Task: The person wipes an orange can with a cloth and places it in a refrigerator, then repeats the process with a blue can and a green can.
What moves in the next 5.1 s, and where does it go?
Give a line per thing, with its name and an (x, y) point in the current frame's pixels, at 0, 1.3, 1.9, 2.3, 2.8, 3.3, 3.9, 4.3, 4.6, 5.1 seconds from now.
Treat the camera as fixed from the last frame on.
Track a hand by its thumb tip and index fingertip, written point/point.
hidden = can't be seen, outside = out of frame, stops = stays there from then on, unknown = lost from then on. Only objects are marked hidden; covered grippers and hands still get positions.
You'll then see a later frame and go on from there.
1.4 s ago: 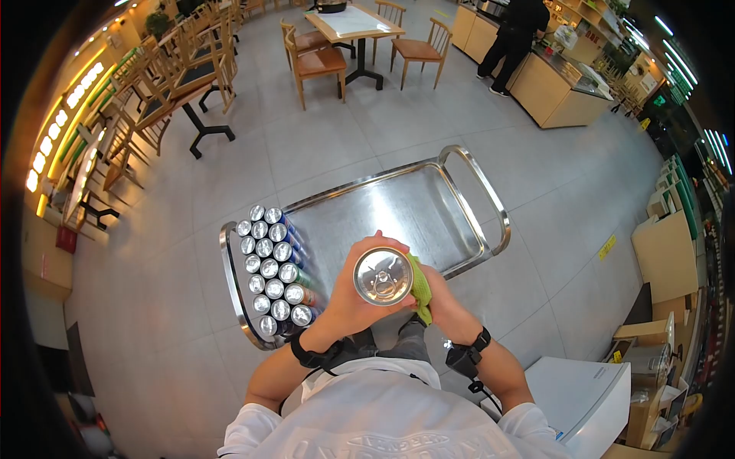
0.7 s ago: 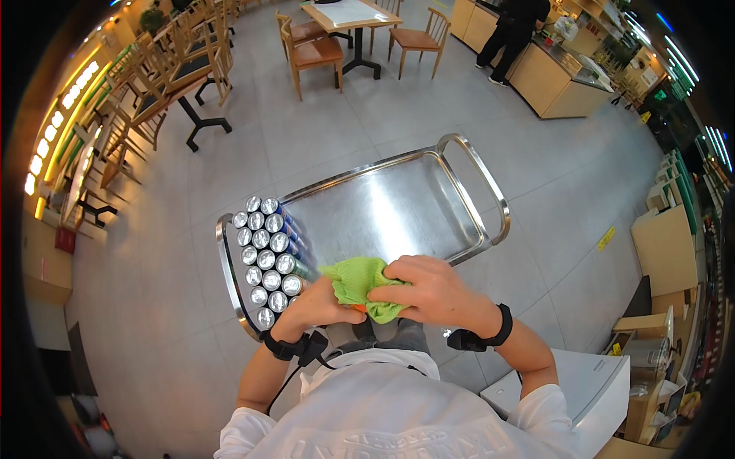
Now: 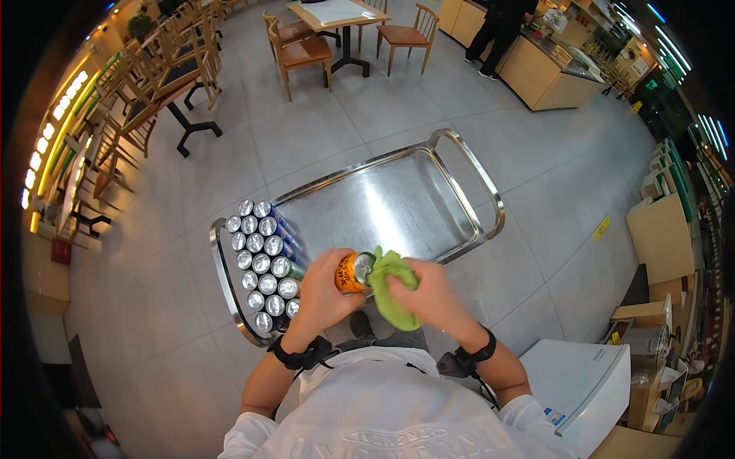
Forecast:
orange soda can: (354, 273) (342, 308) (356, 294) (353, 301) (339, 324) (336, 296) (326, 310) (366, 294) (433, 295) (560, 344)
green cloth: (394, 288) (360, 294) (421, 274) (370, 282) (358, 316) (346, 307) (388, 263) (384, 248) (384, 248) hidden
left hand: (363, 290)/(354, 259) (361, 324)/(363, 290) (359, 320)/(369, 286) (365, 324)/(372, 290) (352, 351)/(371, 307) (340, 329)/(350, 290) (328, 326)/(345, 296) (354, 279)/(374, 267) (429, 273)/(444, 272) (576, 318)/(571, 333)
right hand: (393, 277)/(397, 273) (372, 314)/(360, 289) (421, 263)/(418, 257) (364, 282)/(373, 253) (383, 329)/(357, 320) (372, 316)/(358, 308) (388, 256)/(386, 246) (414, 277)/(418, 260) (481, 333)/(487, 324) (549, 433)/(551, 435)

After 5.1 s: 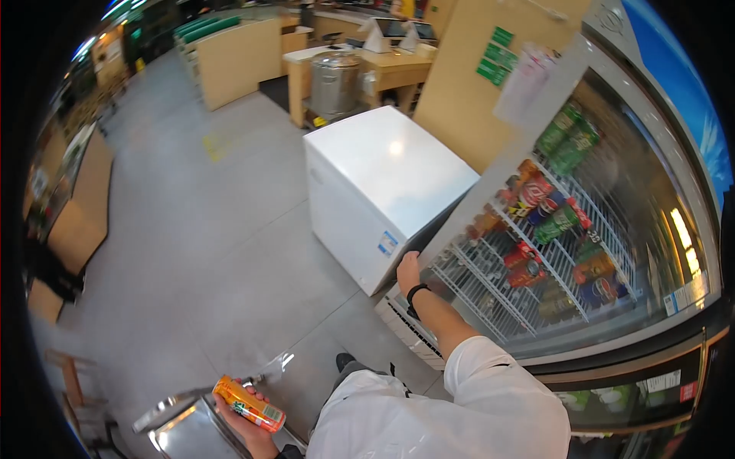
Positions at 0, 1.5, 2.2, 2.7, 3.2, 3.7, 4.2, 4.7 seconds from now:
orange soda can: (249, 404) (295, 272) (446, 218) (637, 192) (594, 153) (589, 149) (598, 143) (598, 143)
glass refrigerator door: (557, 218) (549, 419) (607, 433) stops
left hand: (213, 395)/(236, 382) (297, 240)/(318, 259) (453, 237)/(453, 213) (546, 153)/(528, 113) (526, 152)/(510, 127) (528, 153)/(510, 127) (527, 153)/(514, 128) (518, 156)/(508, 129)
right hand: (405, 269)/(408, 261) (376, 420)/(388, 431) (418, 259)/(455, 233) (629, 194)/(628, 192) (590, 150)/(596, 152) (583, 147)/(597, 144) (601, 159)/(613, 160) outside

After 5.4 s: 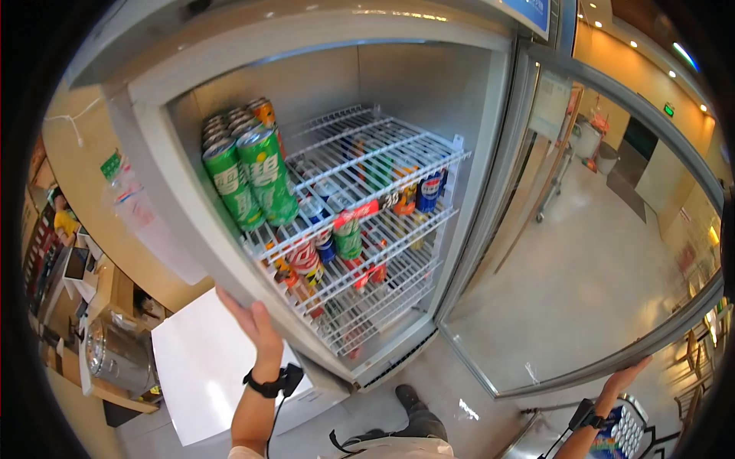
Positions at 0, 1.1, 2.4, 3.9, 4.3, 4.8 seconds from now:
green cloth: hidden outside outside outside (588, 457) outside
blue Pepsi can: hidden hidden (617, 427) (590, 445) (598, 446) (601, 438)
glass refrigerator door: (586, 229) (403, 249) (593, 369) stops
left hand: (254, 305)/(221, 275) (226, 307)/(229, 269) (539, 451)/(538, 448) (597, 427)/(592, 439) (607, 430)/(600, 439) (607, 419)/(605, 430)
right hand: (648, 359)/(645, 344) (275, 344)/(295, 312) (613, 432)/(615, 424) outside (597, 457)/(610, 446) outside

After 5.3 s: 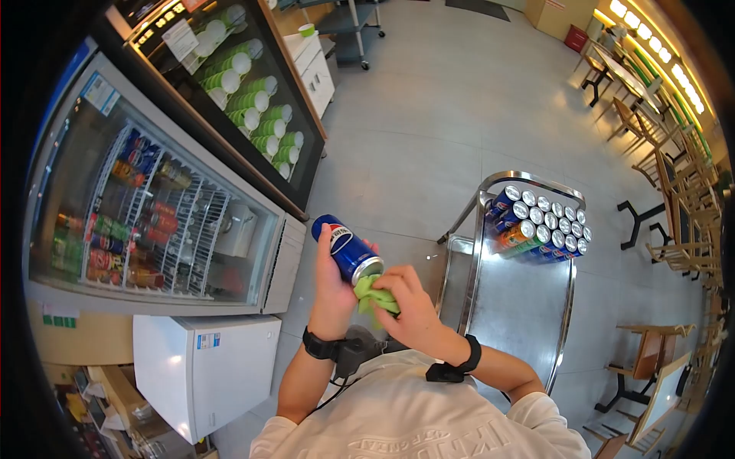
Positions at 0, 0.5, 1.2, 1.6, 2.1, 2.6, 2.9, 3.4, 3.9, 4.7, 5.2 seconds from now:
green cloth: (376, 296) (405, 282) (394, 290) (363, 317) (391, 279) (407, 255) (354, 322) (346, 305) (356, 288) (388, 311) (375, 318)
blue Pepsi can: (347, 250) (352, 255) (382, 276) (356, 258) (376, 295) (381, 291) (351, 264) (339, 252) (357, 287) (320, 261) (320, 253)
left hand: (322, 225)/(348, 235) (322, 232)/(359, 235) (353, 254)/(367, 241) (332, 247)/(360, 245) (350, 258)/(378, 250) (349, 256)/(380, 248) (320, 246)/(360, 252) (307, 242)/(348, 238) (322, 249)/(361, 248) (309, 247)/(340, 240) (301, 253)/(336, 232)
right hand: (379, 304)/(385, 280) (400, 280)/(403, 264) (398, 270)/(403, 255) (374, 306)/(371, 289) (389, 267)/(396, 247) (391, 249)/(405, 227) (362, 320)/(356, 302) (356, 282)/(361, 267) (364, 269)/(368, 250) (386, 283)/(392, 271) (389, 292)/(379, 271)

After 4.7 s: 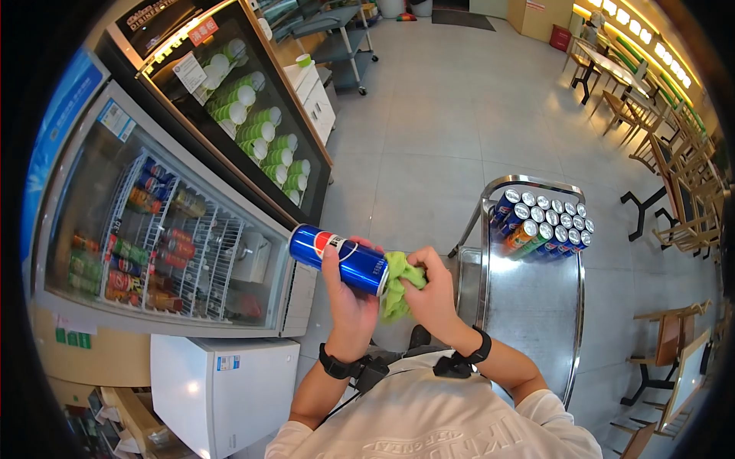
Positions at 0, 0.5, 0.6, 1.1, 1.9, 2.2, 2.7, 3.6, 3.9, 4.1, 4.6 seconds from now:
green cloth: (401, 282) (389, 279) (387, 266) (432, 306) (512, 320) (488, 327) hidden hidden hidden hidden hidden
blue Pepsi can: (339, 259) (339, 253) (347, 253) (402, 281) (331, 295) (242, 353) (181, 409) (197, 422) (200, 397) (202, 378) (195, 335)
glass refrigerator door: (164, 229) (164, 229) (164, 229) (164, 229) (164, 229) (164, 229) (91, 319) (123, 281) (146, 231) (182, 173) (262, 100)
left hand: (329, 247)/(355, 241) (322, 252)/(351, 235) (343, 256)/(365, 237) (425, 309)/(413, 253) (330, 300)/(340, 276) (222, 347)/(247, 330) (173, 413)/(179, 397) (186, 426)/(192, 407) (186, 402)/(196, 379) (184, 383)/(199, 358) (177, 335)/(199, 319)
right hand: (399, 278)/(403, 266) (402, 284)/(392, 263) (399, 280)/(392, 250) (425, 261)/(407, 261) (488, 302)/(503, 286) (353, 302)/(346, 282) (179, 342)/(170, 341) (201, 350)/(194, 345) (273, 345)/(253, 340) (294, 325)/(285, 295) (340, 249)/(351, 227)

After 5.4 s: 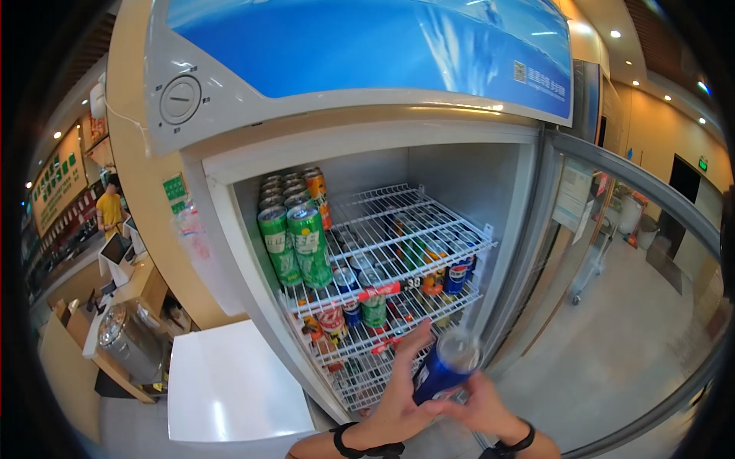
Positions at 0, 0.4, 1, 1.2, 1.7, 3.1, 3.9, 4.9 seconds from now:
blue Pepsi can: (444, 366) (402, 209) (331, 214) (325, 213) (323, 209) (323, 209) hidden hidden
glass refrigerator door: (614, 293) (614, 293) (614, 293) (614, 293) (614, 293) (605, 359) (366, 296) (556, 446)
left hand: (440, 405)/(421, 337) (273, 341)/(242, 318) (277, 343)/(253, 327) (275, 343)/(253, 329) (278, 342)/(254, 324) (278, 378)/(282, 349) (257, 375)/(279, 349) outside
right hand: (431, 402)/(443, 365) (396, 214)/(398, 215) (323, 220)/(337, 207) (320, 223)/(330, 210) (340, 219)/(353, 189) outside (301, 396)/(320, 374) unknown

